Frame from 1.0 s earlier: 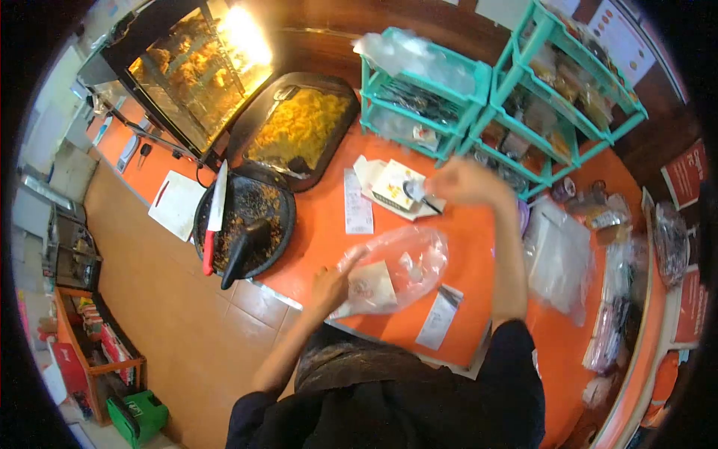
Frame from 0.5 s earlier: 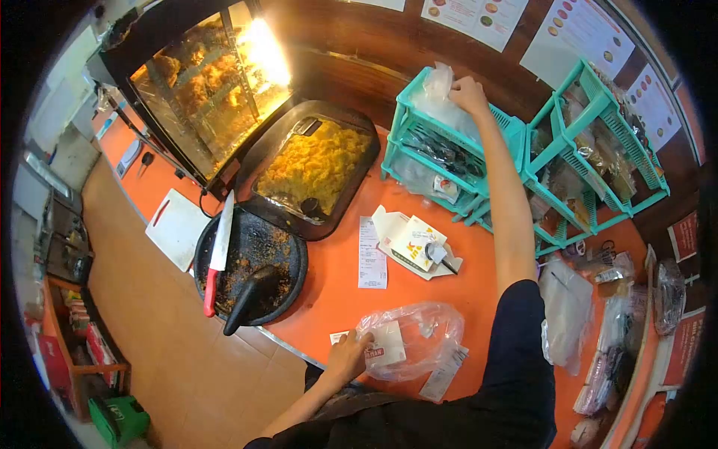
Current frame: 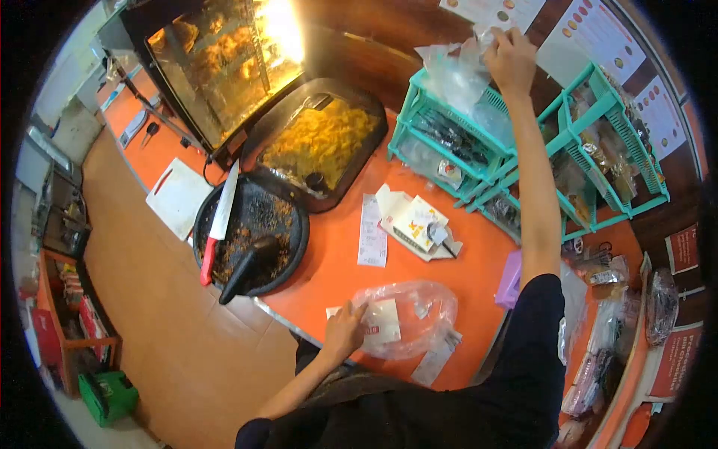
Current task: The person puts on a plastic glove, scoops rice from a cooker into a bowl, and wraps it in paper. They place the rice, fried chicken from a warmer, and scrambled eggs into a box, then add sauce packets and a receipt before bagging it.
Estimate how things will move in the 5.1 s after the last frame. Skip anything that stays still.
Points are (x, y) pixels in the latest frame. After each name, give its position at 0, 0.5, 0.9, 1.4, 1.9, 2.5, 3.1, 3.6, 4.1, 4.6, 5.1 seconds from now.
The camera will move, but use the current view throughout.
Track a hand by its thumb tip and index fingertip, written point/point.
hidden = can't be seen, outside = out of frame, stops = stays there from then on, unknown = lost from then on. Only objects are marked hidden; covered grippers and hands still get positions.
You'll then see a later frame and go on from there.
clear plastic carrier bag: (408, 318) (384, 352) (343, 385) (373, 362) (368, 357) (392, 442) (343, 364) (363, 357) (428, 374) (396, 337) (374, 318)
closed white and red takeaway box: (372, 322) (372, 322) (360, 318) (350, 328) (361, 332) (367, 374) (356, 344) (390, 347) (436, 357) (400, 352) (383, 328)
thin clear plastic glove: (482, 45) (373, 352) hidden hidden hidden hidden hidden hidden hidden hidden hidden
left hand: (358, 328)/(365, 304) (338, 344)/(343, 312) (297, 386)/(301, 360) (333, 344)/(339, 318) (313, 331)/(328, 301) (366, 399)/(394, 364) (324, 351)/(348, 316) (355, 312)/(373, 322) (392, 323)/(392, 306) (382, 337)/(380, 332) (370, 319)/(359, 313)
right hand: (494, 43)/(492, 32) (391, 345)/(382, 337) (357, 328)/(335, 315) (344, 362)/(354, 316) (388, 350)/(377, 324) (361, 380)/(380, 351) (354, 350)/(346, 338) (362, 360)/(365, 345) (408, 377)/(443, 348) (497, 301)/(493, 301) (584, 246)/(585, 246)

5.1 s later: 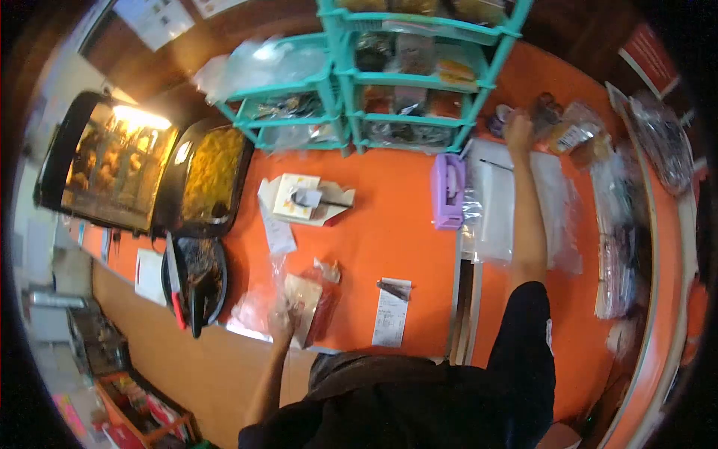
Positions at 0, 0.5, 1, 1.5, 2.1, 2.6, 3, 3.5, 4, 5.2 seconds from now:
clear plastic carrier bag: (280, 303) (282, 300) (303, 295) (283, 302) (290, 302) (291, 305) (295, 299) (271, 291) stops
closed white and red takeaway box: (305, 308) (300, 308) (299, 318) (297, 316) (298, 317) (298, 325) (299, 320) (284, 299) stops
white paper receipt: (392, 313) (392, 313) (392, 313) (392, 313) (392, 313) (392, 313) (392, 313) (392, 313) (392, 313) (327, 336)
strip of clear tape: hidden hidden hidden hidden hidden hidden hidden (451, 202) (459, 290) hidden
left hand: (294, 303)/(291, 301) (290, 305)/(296, 299) (294, 313)/(287, 309) (285, 309)/(282, 305) (292, 311)/(291, 306) (294, 316)/(289, 307) (297, 319)/(291, 310) (233, 293)/(227, 294) (411, 252)/(410, 250) (276, 325)/(277, 325)
right hand: (512, 113)/(515, 113) (298, 320)/(299, 318) (293, 321)/(297, 314) (292, 316)/(291, 312) (297, 309)/(297, 307) (300, 311)/(300, 304) (302, 318)/(303, 311) (451, 205)/(462, 203) (454, 290)/(454, 292) (339, 347)/(347, 352)

